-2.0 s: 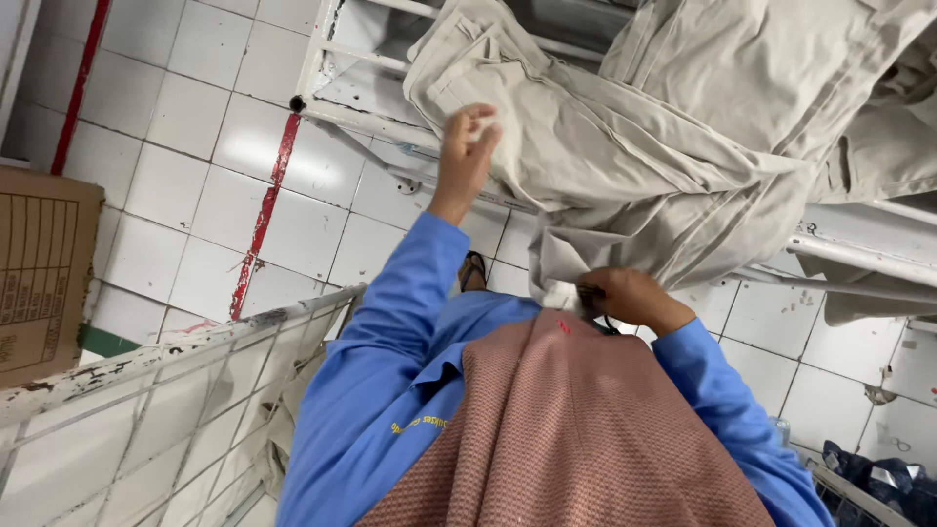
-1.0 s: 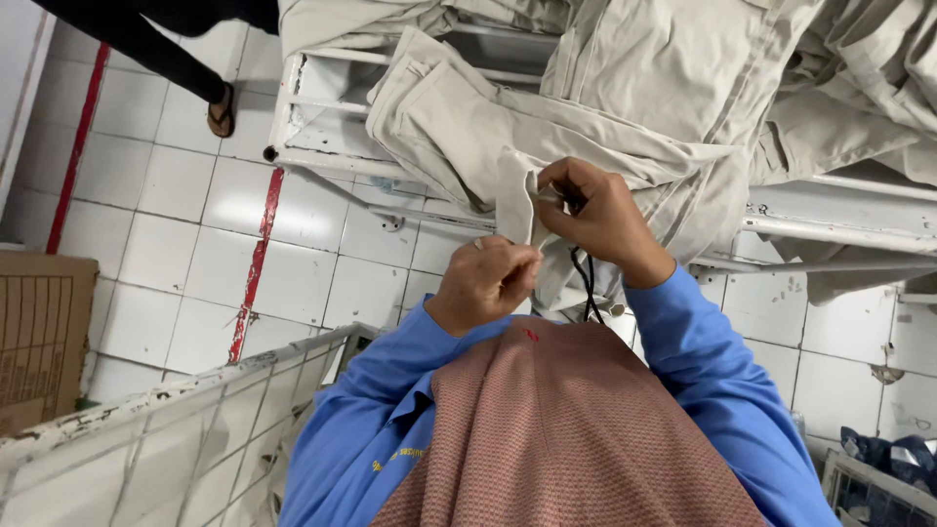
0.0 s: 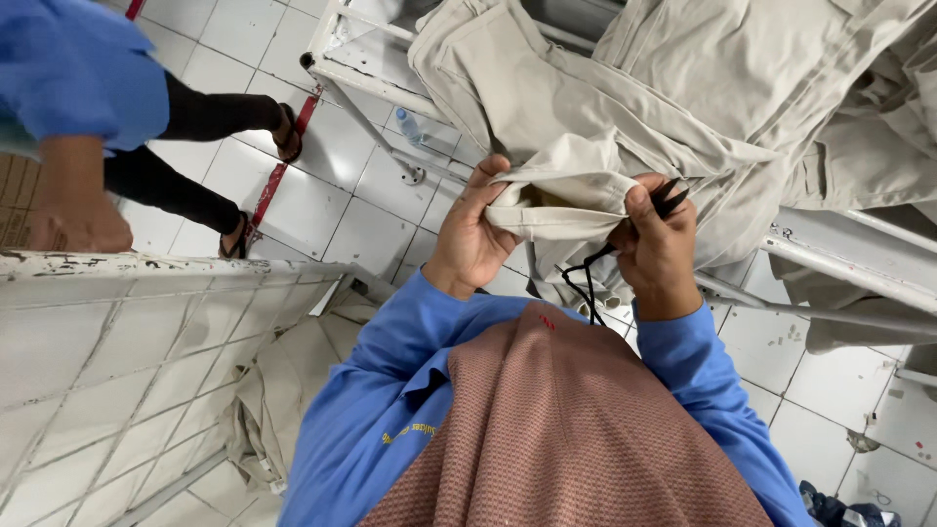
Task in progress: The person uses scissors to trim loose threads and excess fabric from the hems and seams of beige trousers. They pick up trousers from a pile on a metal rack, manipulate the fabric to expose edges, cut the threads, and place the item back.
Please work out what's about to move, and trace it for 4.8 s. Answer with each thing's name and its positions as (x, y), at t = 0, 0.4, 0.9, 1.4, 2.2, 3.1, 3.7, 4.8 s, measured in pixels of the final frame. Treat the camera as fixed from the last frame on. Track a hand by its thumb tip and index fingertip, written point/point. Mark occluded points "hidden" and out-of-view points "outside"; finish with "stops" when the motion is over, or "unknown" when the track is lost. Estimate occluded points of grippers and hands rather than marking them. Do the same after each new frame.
black thread snips with cord: (666, 199) (606, 253) (564, 291) (628, 133) (703, 201) (568, 159) (557, 157) (550, 156)
beige trousers: (593, 161) (562, 165) (580, 122) (599, 112) (634, 145) (604, 93) (569, 76) (585, 110)
left hand: (500, 187)/(504, 168) (481, 192)/(478, 159) (464, 50)/(455, 29) (541, 182)/(525, 191) (554, 202)/(560, 183) (504, 145)/(524, 131) (490, 120)/(493, 136) (519, 155)/(525, 154)
right hand: (635, 192)/(629, 197) (562, 218)/(564, 203) (570, 303)/(575, 301) (617, 141)/(624, 100) (680, 172)/(684, 168) (528, 140)/(528, 106) (540, 128)/(536, 138) (547, 160)/(553, 140)

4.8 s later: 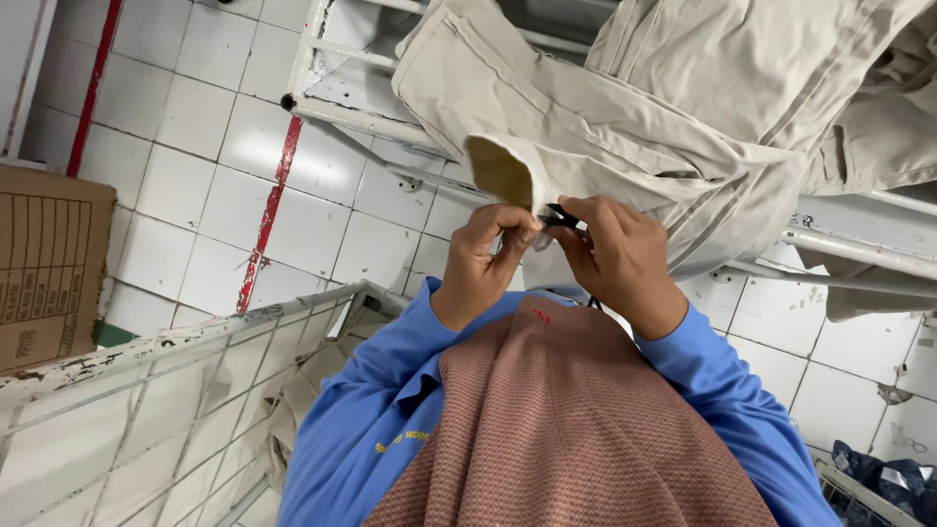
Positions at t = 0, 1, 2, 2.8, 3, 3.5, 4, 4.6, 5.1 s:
black thread snips with cord: (561, 218) (622, 254) (569, 251) (628, 308) (585, 264) (623, 211) (669, 267) (696, 219) (634, 172)
beige trousers: (593, 168) (591, 177) (604, 201) (613, 235) (715, 215) stops
beige trousers: (476, 81) (476, 81) (476, 81) (549, 121) (549, 120) (580, 140) (592, 199) (594, 200) (584, 159)
left hand: (529, 226)/(535, 225) (533, 237)/(532, 195) (544, 252)/(540, 212) (446, 53)/(426, 31) (433, 56)/(420, 34) (576, 236)/(579, 209) (500, 218)/(503, 211) (528, 222)/(538, 215) (581, 243)/(578, 199)
right hand: (557, 221)/(562, 201) (584, 237)/(589, 237) (567, 256)/(573, 240) (620, 309)/(630, 313) (580, 265)/(583, 251) (583, 206)/(614, 166) (651, 237)/(659, 243) (662, 206)/(657, 208) (590, 152)/(591, 139)

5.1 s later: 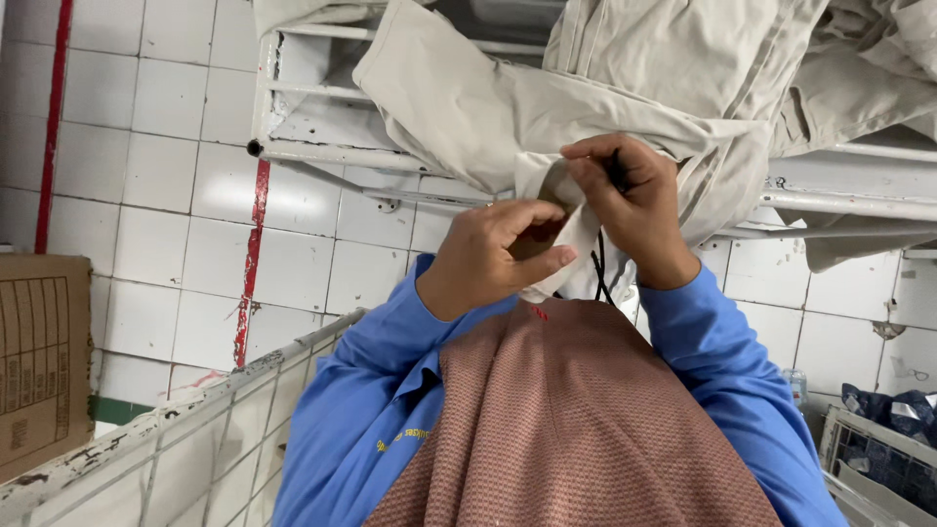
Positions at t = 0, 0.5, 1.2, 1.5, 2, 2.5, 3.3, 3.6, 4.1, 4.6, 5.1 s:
black thread snips with cord: (615, 173) (547, 227) (576, 228) (589, 250) (528, 266) (521, 262) (518, 248) (538, 241) (559, 270) (554, 253) (521, 253)
beige trousers: (564, 168) (506, 158) (508, 196) (523, 200) (509, 203) (512, 202) (501, 206) (503, 205) (518, 208) stops
left hand: (576, 252)/(565, 209) (501, 225)/(498, 198) (508, 255)/(506, 249) (525, 266)/(533, 242) (506, 273)/(504, 268) (503, 271)/(501, 262) (495, 257)/(493, 249) (495, 258)/(496, 248) (517, 263)/(521, 249) (500, 253)/(503, 250) (504, 261)/(504, 258)
right hand: (568, 160)/(567, 147) (533, 237)/(535, 205) (563, 232)/(545, 238) (574, 246)/(550, 259) (528, 266)/(524, 238) (518, 266)/(512, 239) (512, 254)/(492, 258) (538, 244)/(525, 235) (538, 245)/(539, 260) (539, 270)/(554, 236) (527, 248)/(520, 244)

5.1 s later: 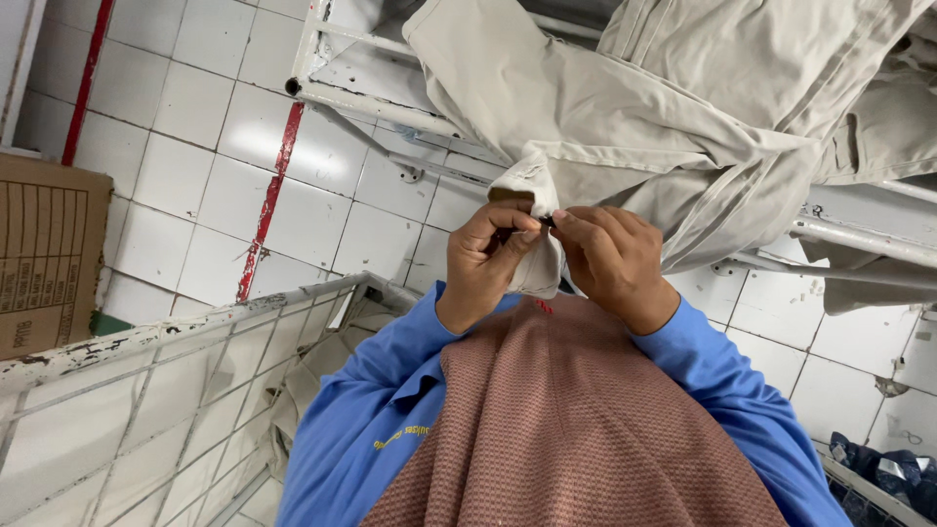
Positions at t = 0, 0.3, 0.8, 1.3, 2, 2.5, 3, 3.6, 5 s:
black thread snips with cord: (552, 222) (591, 221) (593, 242) (635, 237) (621, 244) (622, 250) (668, 267) (620, 247) (644, 245)
beige trousers: (564, 171) (566, 171) (550, 169) (568, 172) (579, 167) (584, 171) (603, 179) (611, 189) (605, 177)
left hand: (532, 229)/(533, 227) (535, 225)/(520, 218) (526, 218)/(516, 178) (539, 213)/(521, 206) (576, 230)/(561, 162) (585, 235)/(580, 169) (605, 237)/(606, 222) (609, 249)/(600, 205) (594, 222)/(583, 203)
right hand: (559, 219)/(553, 212) (545, 218)/(537, 204) (538, 262)/(567, 191) (600, 210)/(607, 185) (609, 216)/(601, 224) (600, 215)/(599, 223) (641, 240)/(640, 243) (620, 251)/(628, 234) (610, 220)/(609, 225)

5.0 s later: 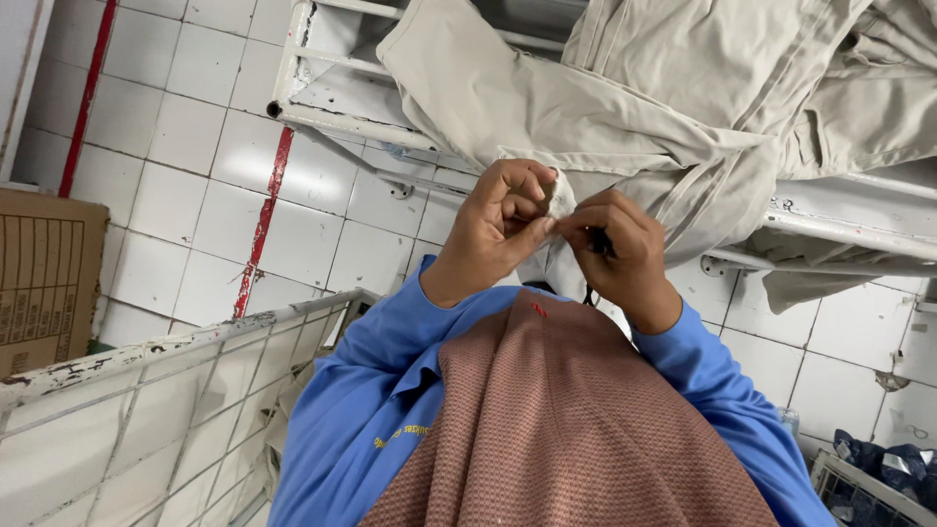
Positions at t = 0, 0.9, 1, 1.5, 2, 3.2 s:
black thread snips with cord: (599, 239) (611, 222) (585, 224) (573, 223) (630, 204) (629, 234)
left hand: (550, 219)/(538, 201) (543, 215)/(520, 192) (543, 217)/(519, 193) (544, 222)/(515, 197) (540, 240)/(533, 230) (566, 226)/(575, 219)
right hand: (565, 216)/(564, 221) (576, 232)/(601, 202) (563, 232)/(574, 206) (560, 224)/(567, 212) (598, 189)/(587, 180) (597, 243)/(627, 215)

